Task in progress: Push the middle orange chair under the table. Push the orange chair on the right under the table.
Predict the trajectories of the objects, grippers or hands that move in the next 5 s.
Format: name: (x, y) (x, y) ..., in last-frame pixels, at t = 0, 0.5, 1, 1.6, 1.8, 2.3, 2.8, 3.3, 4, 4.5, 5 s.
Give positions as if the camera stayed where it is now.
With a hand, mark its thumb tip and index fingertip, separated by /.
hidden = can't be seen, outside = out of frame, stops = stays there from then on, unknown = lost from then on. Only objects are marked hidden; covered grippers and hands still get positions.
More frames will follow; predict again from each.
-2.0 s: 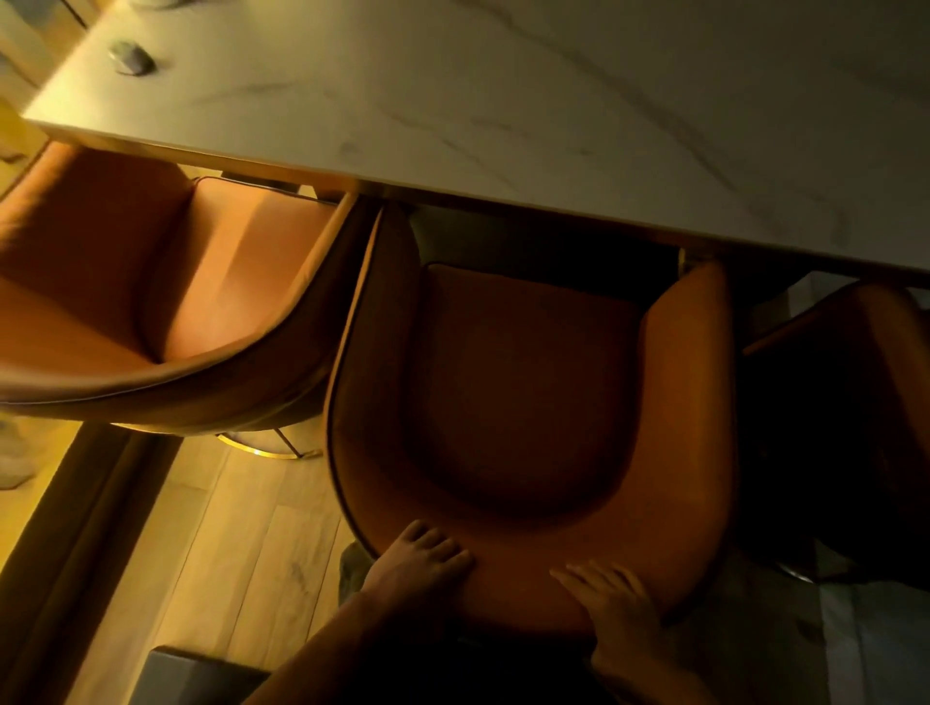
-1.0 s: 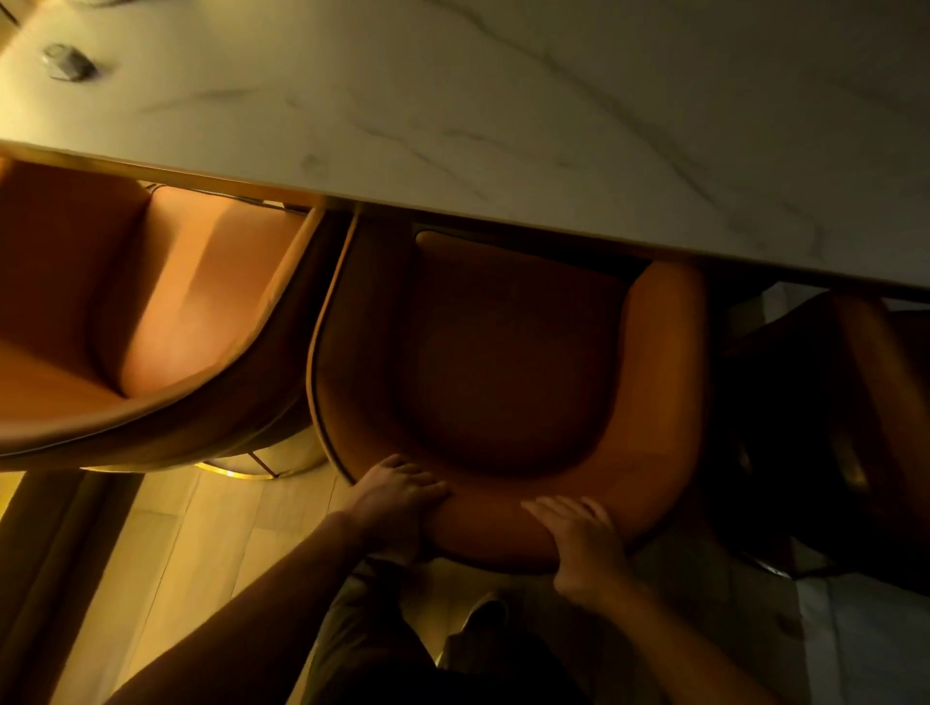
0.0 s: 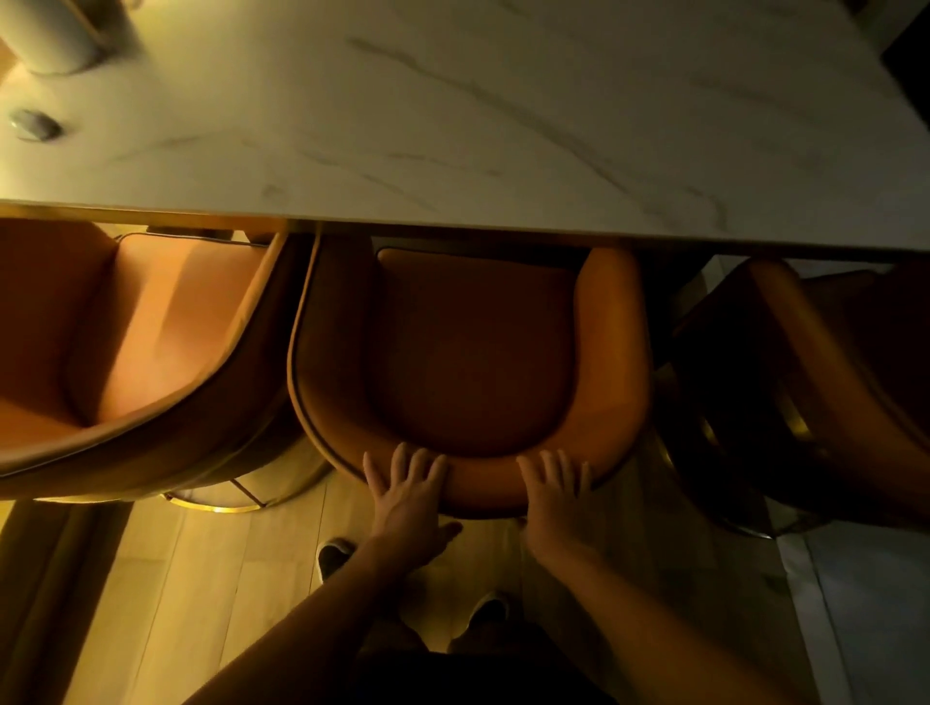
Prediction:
orange leather tub chair: (828, 385) (828, 385) (828, 385) (828, 385) (828, 385) (828, 385) (828, 385) (828, 385) (828, 385) outside outside
left hand: (458, 529)/(448, 454) (482, 518)/(479, 455) (505, 506)/(489, 449) (508, 486)/(485, 444) (513, 490)/(489, 442) (534, 456)/(513, 467) (627, 441)/(630, 431) (814, 473)/(799, 421) outside/(921, 385) (925, 425)/(906, 403) (913, 456)/(921, 420)
right hand: (517, 507)/(519, 449) (506, 527)/(517, 468) (515, 510)/(528, 457) (517, 497)/(531, 442) (523, 498)/(531, 442) (554, 479)/(541, 449) (670, 496)/(678, 490) (880, 533)/(911, 513) outside outside outside

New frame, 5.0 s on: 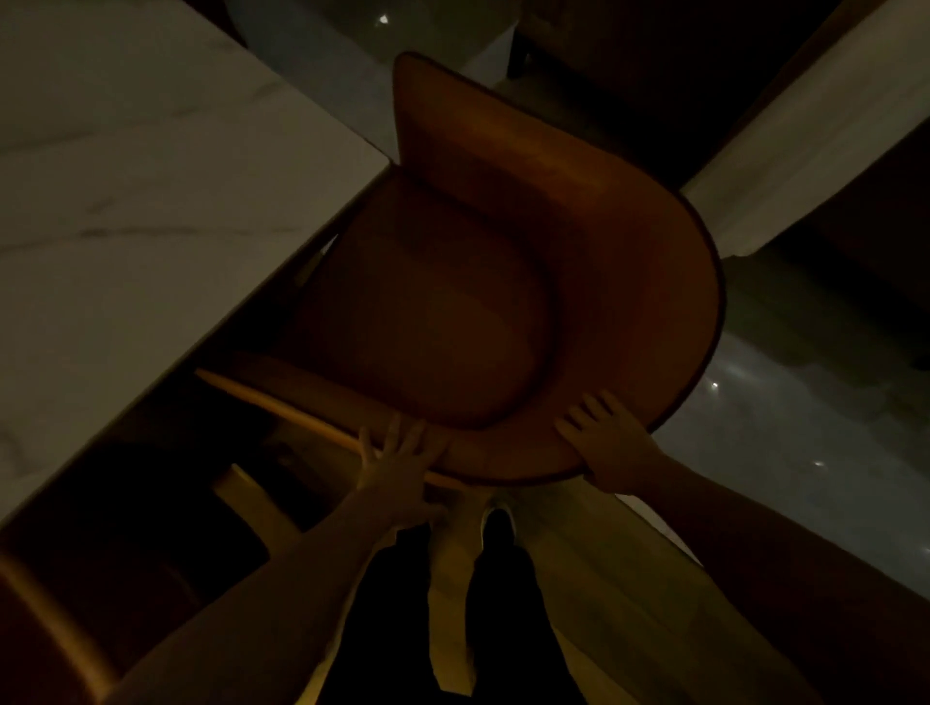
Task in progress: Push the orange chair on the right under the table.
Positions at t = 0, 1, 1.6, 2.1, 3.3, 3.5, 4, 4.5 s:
orange leather tub chair: (465, 305) (461, 290) (458, 301) (468, 351) (478, 409) (479, 410) (491, 436) (497, 452)
left hand: (452, 507)/(448, 430) (538, 496)/(515, 429) (534, 488)/(524, 437) (562, 562)/(552, 508) (684, 609)/(635, 528) (669, 600)/(634, 531) (663, 649)/(633, 575) (668, 687)/(617, 614)
right hand: (606, 489)/(581, 437) (568, 475)/(556, 413) (570, 480)/(566, 431) (600, 554)/(595, 504) (745, 539)/(681, 481) (739, 530)/(681, 486) (747, 598)/(694, 546) (766, 638)/(702, 573)

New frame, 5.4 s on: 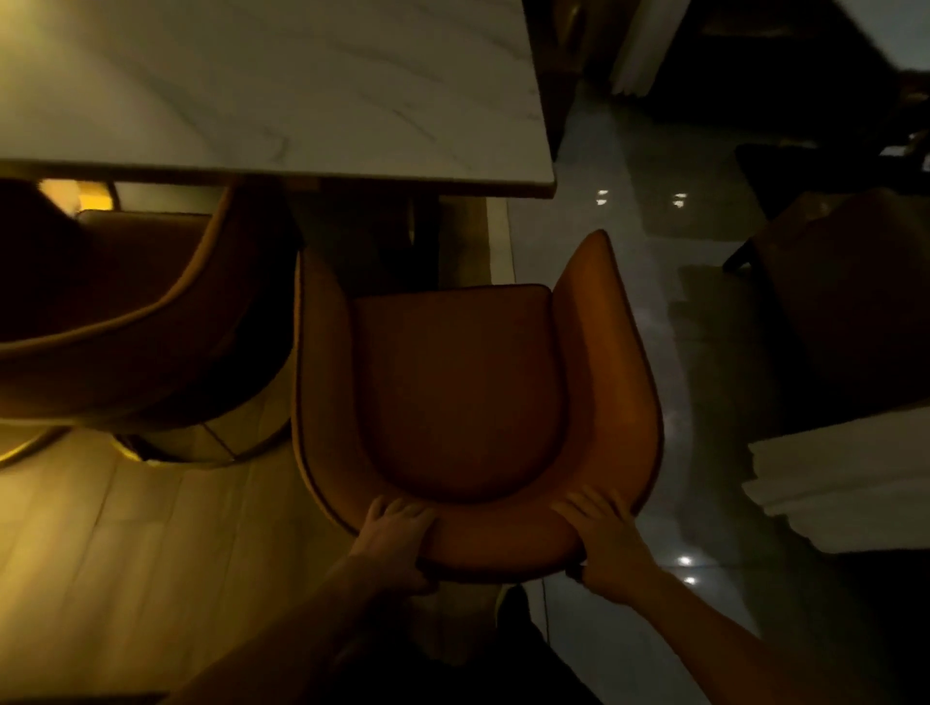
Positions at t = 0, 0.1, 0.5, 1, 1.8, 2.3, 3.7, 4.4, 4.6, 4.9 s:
orange leather tub chair: (468, 407) (479, 408) (492, 408) (489, 402) (525, 386) (514, 384) (425, 321) (417, 315) (414, 319) (416, 326)
left hand: (435, 583)/(438, 509) (452, 586)/(444, 510) (489, 583)/(467, 512) (516, 583)/(502, 511) (604, 560)/(548, 502) (585, 572)/(553, 533) (437, 479)/(413, 425) (423, 459)/(406, 414) (423, 450)/(409, 419) (426, 456)/(415, 438)
right hand: (567, 592)/(550, 516) (571, 592)/(549, 518) (575, 578)/(552, 515) (580, 559)/(552, 496) (640, 505)/(598, 460) (638, 485)/(589, 463) (521, 440)/(487, 422) (513, 429)/(473, 407) stops

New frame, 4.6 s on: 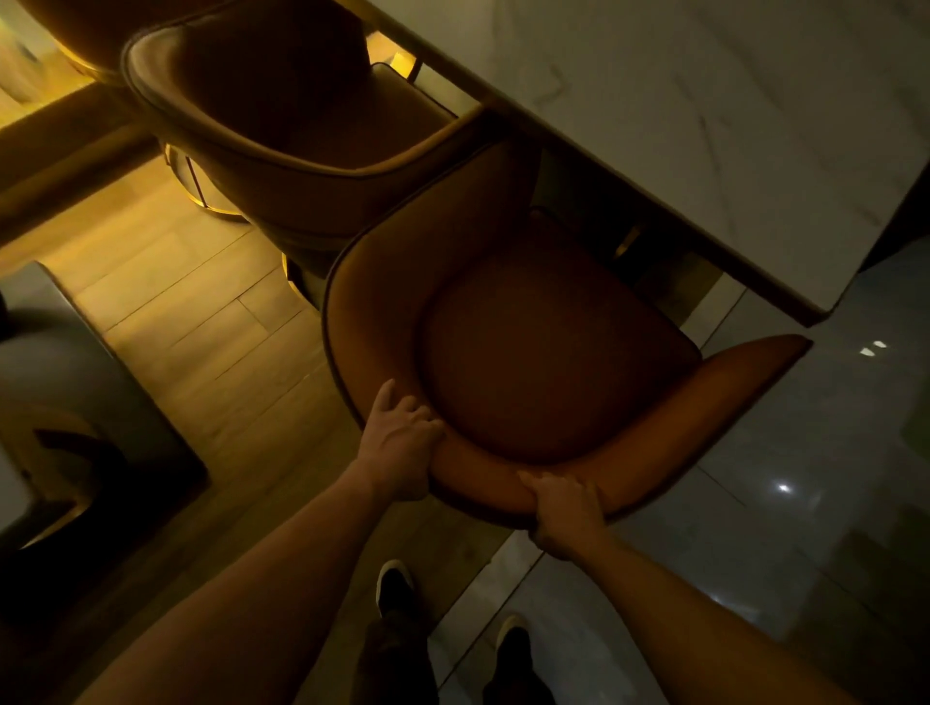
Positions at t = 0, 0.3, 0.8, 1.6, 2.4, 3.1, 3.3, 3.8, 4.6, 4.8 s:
orange leather tub chair: (532, 345) (527, 353) (520, 365) (536, 360) (497, 363) (486, 362) (491, 352) (504, 332) (528, 310) (529, 308)
left hand: (433, 474)/(447, 434) (429, 483)/(437, 456) (439, 528)/(441, 490) (450, 505)/(458, 465) (374, 483)/(417, 432) (378, 466)/(412, 442) (377, 454)/(413, 437) (380, 422)/(416, 406) (424, 403)/(461, 380) (426, 409)/(466, 377)
right hand: (534, 526)/(516, 467) (533, 533)/(514, 472) (543, 566)/(516, 503) (546, 557)/(522, 489) (423, 529)/(456, 458) (407, 521)/(451, 465) (409, 523)/(450, 465) (411, 491)/(451, 429) (448, 466)/(483, 421) (456, 468)/(487, 415)

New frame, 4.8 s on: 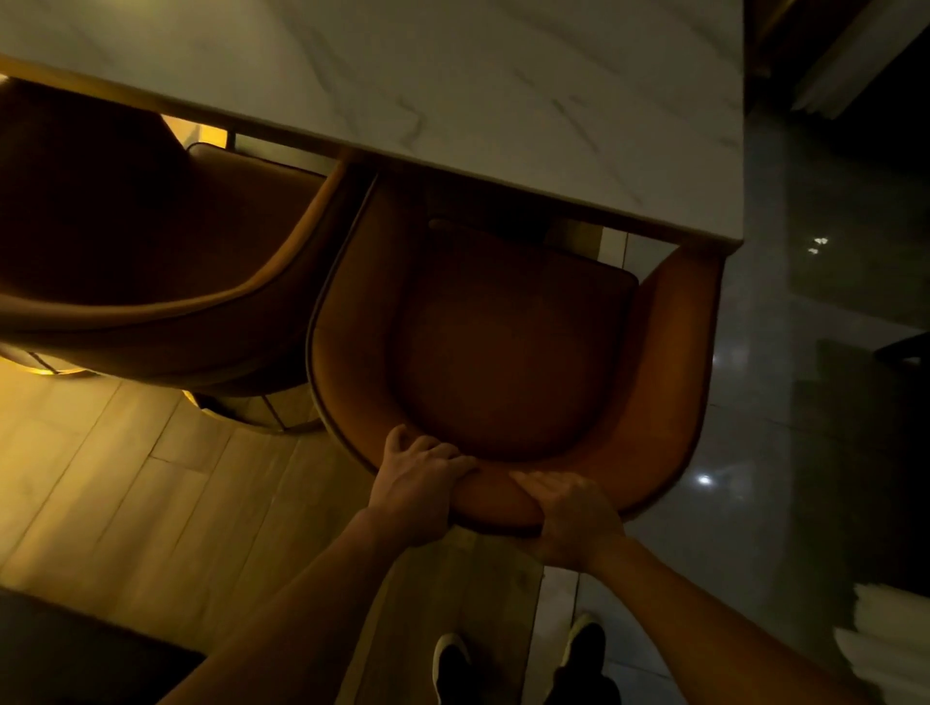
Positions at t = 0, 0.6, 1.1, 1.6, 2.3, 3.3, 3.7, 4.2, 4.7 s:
orange leather tub chair: (506, 356) (512, 347) (513, 343) (512, 355) (509, 357) (560, 356) (608, 354) (575, 335) (551, 332)
left hand: (461, 510)/(481, 455) (469, 495)/(487, 441) (472, 495)/(489, 435) (473, 493)/(485, 441) (475, 494)/(485, 442) (509, 506)/(502, 437) (616, 511)/(594, 458) (703, 457)/(666, 437) (707, 406)/(648, 391)
right hand: (516, 550)/(514, 477) (515, 528)/(516, 462) (508, 516)/(517, 454) (504, 511)/(514, 450) (506, 518)/(509, 448) (535, 521)/(524, 449) (707, 494)/(680, 456) (755, 394)/(720, 366) (707, 352)/(661, 317)

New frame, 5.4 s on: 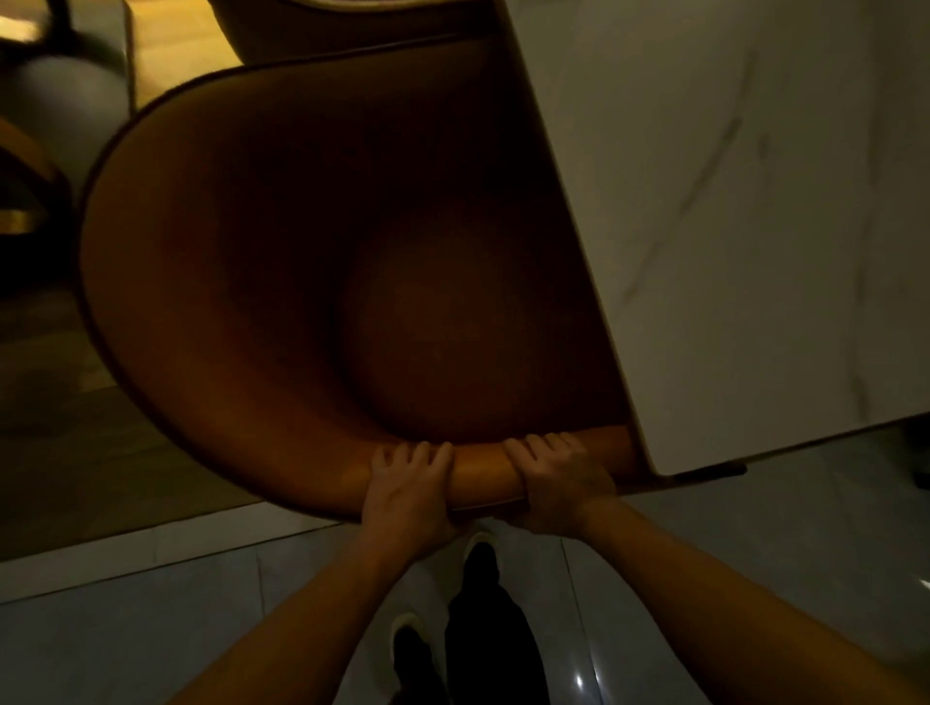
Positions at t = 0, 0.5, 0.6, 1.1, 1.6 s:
left hand: (476, 518)/(450, 444) (478, 507)/(456, 444) (478, 505)/(458, 448) (486, 514)/(467, 453) (419, 523)/(418, 486)
right hand: (496, 514)/(511, 447) (499, 511)/(514, 446) (505, 511)/(516, 449) (510, 514)/(524, 449) (524, 520)/(521, 466)

